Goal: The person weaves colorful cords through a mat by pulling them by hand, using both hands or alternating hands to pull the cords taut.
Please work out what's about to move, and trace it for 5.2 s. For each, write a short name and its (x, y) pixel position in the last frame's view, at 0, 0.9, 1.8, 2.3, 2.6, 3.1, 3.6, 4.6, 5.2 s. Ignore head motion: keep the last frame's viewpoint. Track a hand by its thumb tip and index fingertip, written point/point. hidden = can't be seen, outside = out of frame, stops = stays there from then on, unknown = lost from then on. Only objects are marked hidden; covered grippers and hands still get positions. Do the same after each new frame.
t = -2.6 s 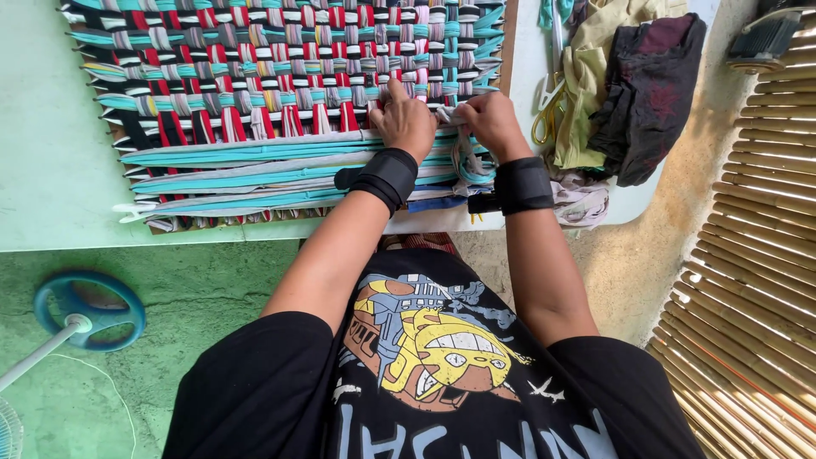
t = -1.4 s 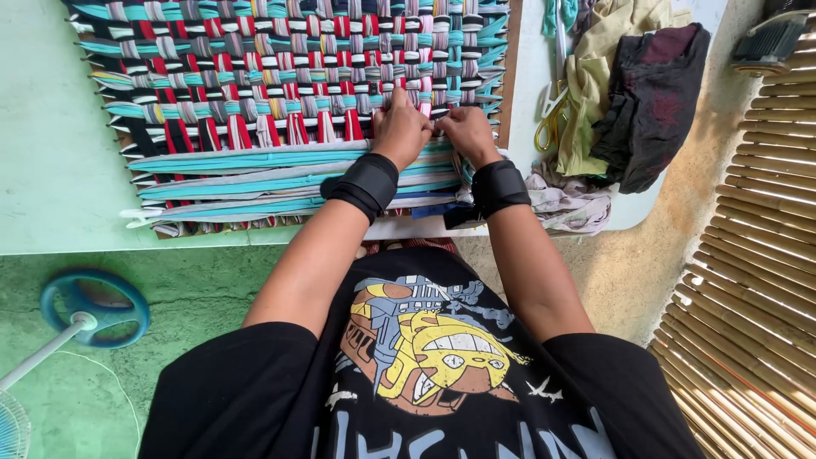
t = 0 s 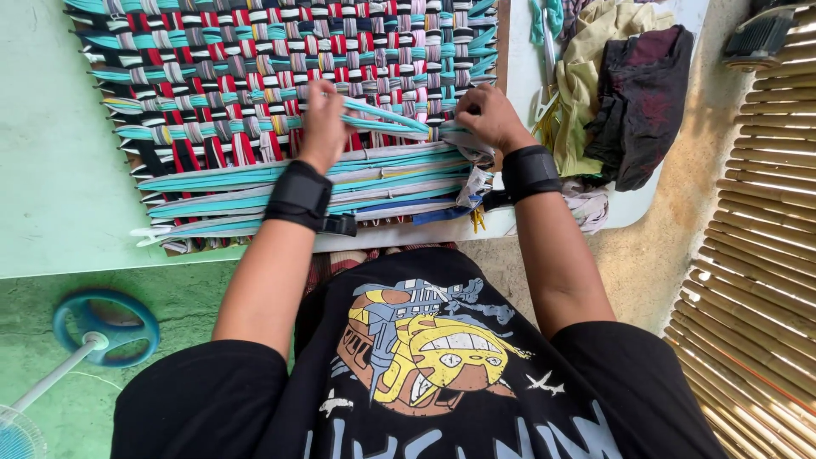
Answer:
turquoise and gray fabric cord bundle: (389, 121) (285, 128) (361, 103) (361, 103) (361, 103) (361, 103) (361, 103) (377, 122) (291, 151)
left hand: (342, 97)/(335, 91) (132, 115)/(118, 107) (419, 113)/(420, 115) (385, 145)/(381, 144) (437, 127)/(427, 102) (431, 116)/(434, 103) (425, 123)/(438, 125) (351, 120)/(378, 95) (149, 167)/(140, 173)
right hand: (459, 118)/(461, 114) (442, 138)/(455, 103) (454, 130)/(455, 128) (447, 132)/(456, 120) (452, 132)/(452, 130) (442, 129)/(447, 127) (451, 127)/(459, 127) (483, 126)/(492, 119) (461, 142)/(474, 140)

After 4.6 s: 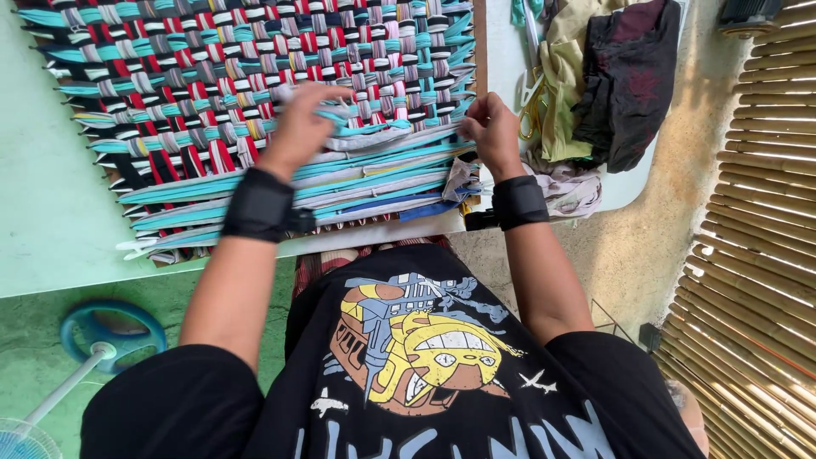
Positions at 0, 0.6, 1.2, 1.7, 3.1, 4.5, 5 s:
turquoise and gray fabric cord bundle: (347, 125) (269, 155) (277, 140) (246, 163) (453, 125) (418, 135) (404, 121)
left hand: (324, 122)/(350, 96) (125, 180)/(116, 186) (111, 170)/(113, 162) (138, 183)/(136, 187) (396, 106)/(381, 103) (379, 131)/(376, 125) (366, 115)/(364, 118)
right hand: (461, 120)/(470, 113) (440, 139)/(453, 135) (460, 118)/(474, 109) (259, 170)/(251, 134) (467, 99)/(462, 78) (393, 118)/(394, 127) (408, 121)/(410, 108)

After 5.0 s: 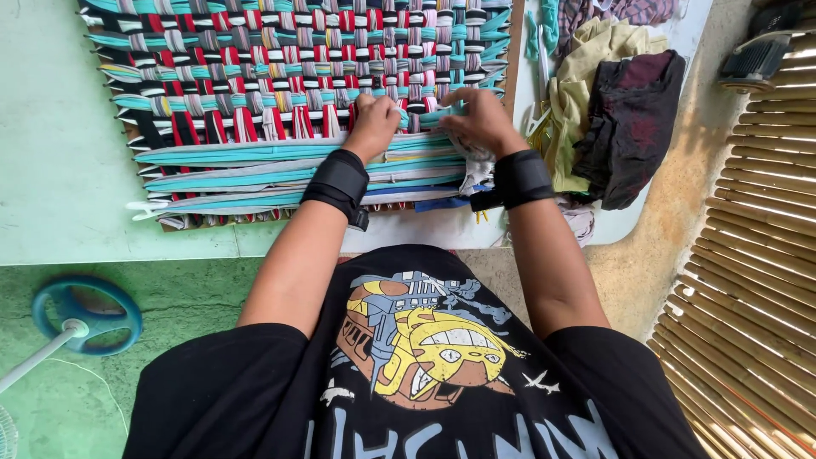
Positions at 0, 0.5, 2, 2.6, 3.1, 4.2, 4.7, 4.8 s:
turquoise and gray fabric cord bundle: (436, 121) (387, 110) (361, 85) (361, 85) (361, 85) (361, 85) (353, 88) (360, 107)
left hand: (396, 113)/(393, 116) (348, 90)/(347, 96) (435, 119)/(436, 98) (418, 121)/(418, 120) (416, 120)/(417, 115) (405, 119)/(398, 107) (399, 122)/(386, 113) (366, 102)/(365, 93)
right hand: (440, 122)/(443, 110) (458, 96)/(461, 104) (451, 122)/(449, 118) (439, 119)/(445, 119) (463, 114)/(472, 113) (448, 123)/(472, 118) (459, 120)/(476, 116) (463, 123)/(479, 118)

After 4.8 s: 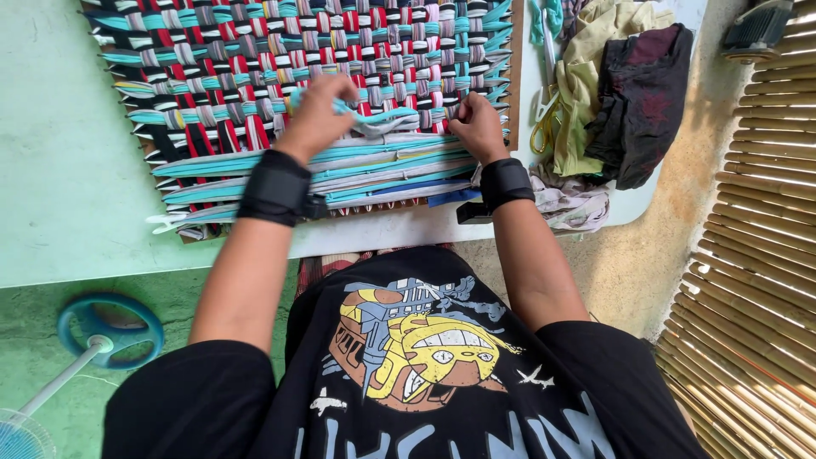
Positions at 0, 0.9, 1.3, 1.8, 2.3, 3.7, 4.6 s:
turquoise and gray fabric cord bundle: (347, 116) (281, 132) (292, 129) (311, 137) (544, 115) (440, 125) (413, 121)
left hand: (351, 111)/(349, 103) (127, 146)/(130, 144) (161, 143)/(160, 145) (209, 141)/(219, 142) (404, 119)/(412, 115) (391, 136)/(385, 135) (371, 113)/(370, 120)
right hand: (452, 124)/(467, 118) (444, 125)/(460, 113) (306, 132)/(301, 112) (256, 147)/(268, 149) (617, 65)/(602, 79) (402, 122)/(407, 124) (413, 122)/(422, 114)

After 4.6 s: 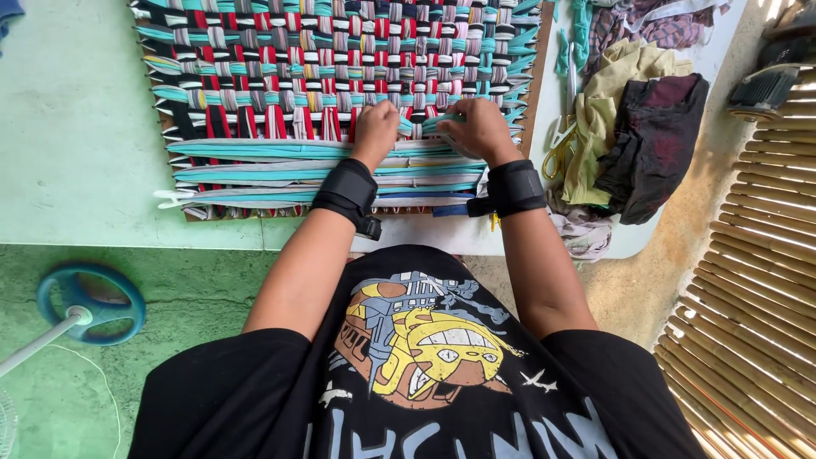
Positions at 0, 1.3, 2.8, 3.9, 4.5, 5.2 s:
turquoise and gray fabric cord bundle: (436, 125) (316, 110) (360, 98) stops
left hand: (396, 112)/(393, 119) (227, 60)/(212, 57) (413, 119)/(420, 112) (420, 120)/(414, 112) (401, 120)/(391, 112) (402, 127)/(405, 126)
right hand: (439, 126)/(448, 119) (433, 127)/(458, 108) (430, 129)/(431, 125) (434, 134)/(454, 126) (439, 134)/(459, 123) (456, 132)/(463, 129)

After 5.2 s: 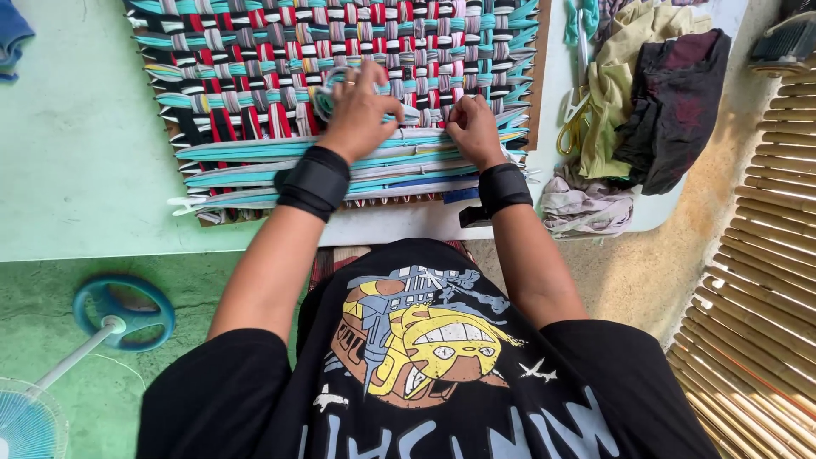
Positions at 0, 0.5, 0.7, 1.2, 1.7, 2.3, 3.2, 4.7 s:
turquoise and gray fabric cord bundle: (349, 97) (354, 100) (352, 109) (297, 128) (304, 129) (319, 129) (523, 107) (455, 128)
left hand: (392, 125)/(395, 125) (379, 111)/(374, 115) (360, 129)/(359, 130) (174, 131)/(165, 128) (168, 134)/(167, 135) (201, 129)/(203, 127) (402, 117)/(386, 114) (399, 133)/(399, 128)
right hand: (450, 124)/(457, 121) (458, 120)/(459, 117) (456, 121)/(459, 118) (441, 131)/(464, 125) (443, 130)/(461, 118) (244, 129)/(254, 135) (567, 64)/(558, 67) (409, 119)/(415, 126)

